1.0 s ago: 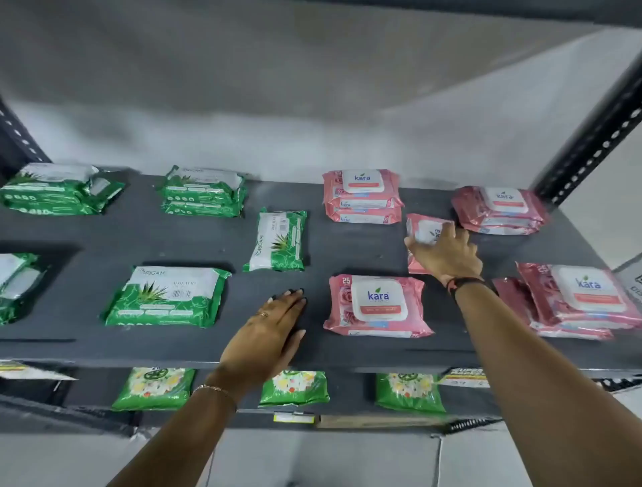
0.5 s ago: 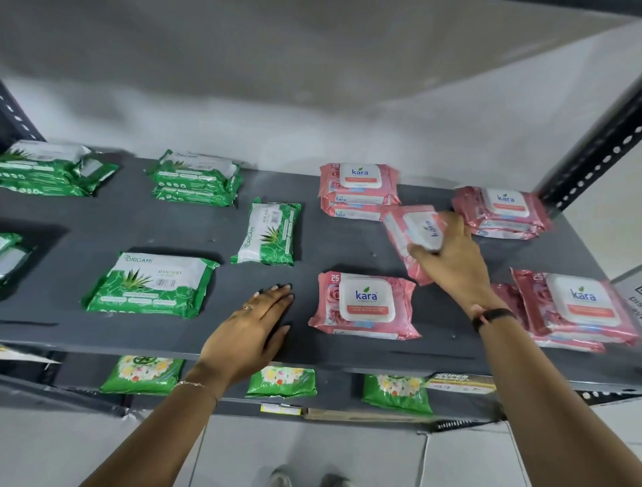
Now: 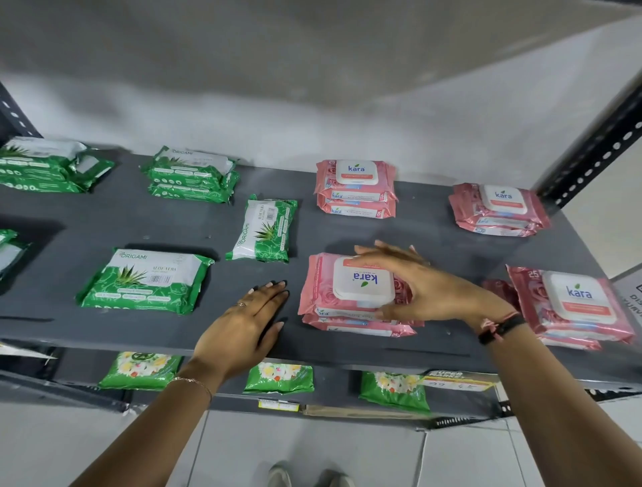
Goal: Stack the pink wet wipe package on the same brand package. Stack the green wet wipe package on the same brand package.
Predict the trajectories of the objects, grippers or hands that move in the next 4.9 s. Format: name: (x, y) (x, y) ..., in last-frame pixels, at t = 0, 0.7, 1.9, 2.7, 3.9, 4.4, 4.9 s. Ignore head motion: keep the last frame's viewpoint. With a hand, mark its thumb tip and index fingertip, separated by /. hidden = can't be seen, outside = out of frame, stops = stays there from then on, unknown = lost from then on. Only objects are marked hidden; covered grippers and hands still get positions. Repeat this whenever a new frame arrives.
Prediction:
pink Kara wet wipe package: (355, 286) (367, 294) (357, 289) (335, 288) stops
green Origami wet wipe package: (264, 230) (264, 230) (264, 230) (257, 225) (121, 267) stops
left hand: (283, 320)/(282, 296) (283, 320)/(284, 295) (284, 321)/(282, 296) (86, 298)/(83, 262) (92, 313)/(95, 266) (95, 318)/(94, 269) (96, 315)/(95, 278)
right hand: (372, 313)/(349, 259) (426, 274)/(342, 249) (357, 320)/(360, 253) (230, 224)/(279, 212) (120, 273)/(99, 253) (175, 246)/(90, 235) (120, 296)/(143, 232)

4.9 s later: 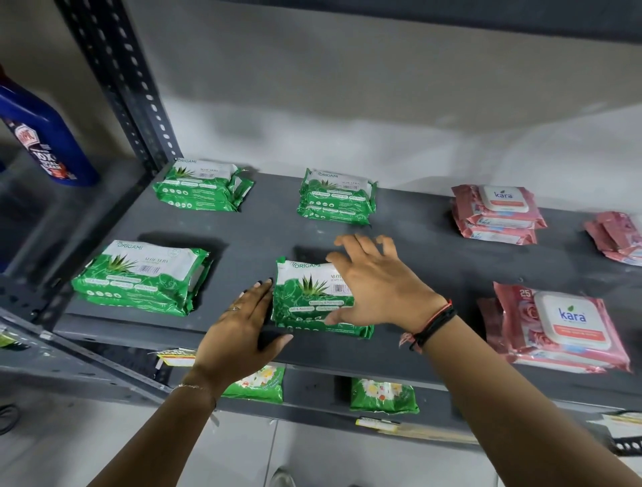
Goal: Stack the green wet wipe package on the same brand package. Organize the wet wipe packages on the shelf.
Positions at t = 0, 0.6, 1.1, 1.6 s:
green Origami wet wipe package: (322, 293) (319, 295) (335, 295) (335, 295)
left hand: (292, 335)/(270, 297) (297, 329)/(273, 290) (315, 268)/(300, 230) (371, 269)/(344, 241)
right hand: (325, 319)/(331, 256) (333, 320)/(331, 262) (445, 281)/(455, 237) (524, 297)/(520, 268)

